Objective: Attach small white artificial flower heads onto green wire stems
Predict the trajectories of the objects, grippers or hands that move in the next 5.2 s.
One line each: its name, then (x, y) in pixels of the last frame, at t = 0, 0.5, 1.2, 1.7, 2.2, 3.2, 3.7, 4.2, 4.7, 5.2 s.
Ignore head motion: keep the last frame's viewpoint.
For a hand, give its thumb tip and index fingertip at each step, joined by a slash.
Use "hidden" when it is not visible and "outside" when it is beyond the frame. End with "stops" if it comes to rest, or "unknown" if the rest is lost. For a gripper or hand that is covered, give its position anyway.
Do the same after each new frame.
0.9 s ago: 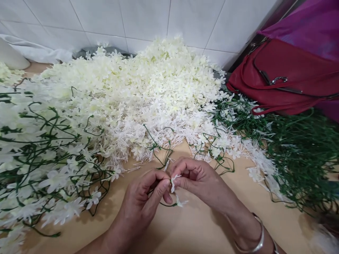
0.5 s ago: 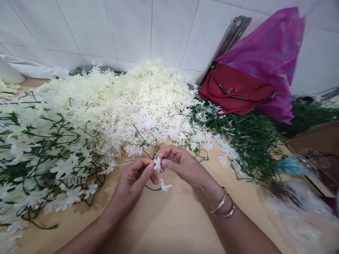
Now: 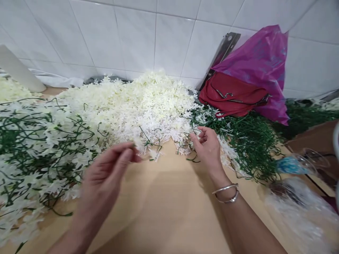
green wire stem: (190, 141) (189, 141) (155, 152) (154, 164) (168, 161) stops
small white flower stamen: hidden hidden hidden (169, 146) (172, 144) (189, 133) (174, 142) stops
small white flower head: hidden hidden hidden hidden hidden hidden (167, 140) (169, 143) (173, 144) (173, 143)
left hand: (129, 151)/(137, 149) (122, 153)/(126, 136) (149, 154)/(147, 150) (150, 154)/(151, 158) (156, 165)/(160, 161) (164, 116)/(165, 119) (170, 138)/(165, 141) (174, 144)/(169, 145) (173, 146)/(170, 147) (172, 146)/(172, 146)
right hand: (192, 134)/(196, 129) (191, 134)/(192, 136) (165, 152)/(167, 151) (172, 147)/(172, 151) (174, 144)/(174, 147) (192, 134)/(189, 134) (177, 143)/(179, 145) (175, 145)/(178, 145) (174, 145)/(180, 139) (176, 143)/(174, 144)

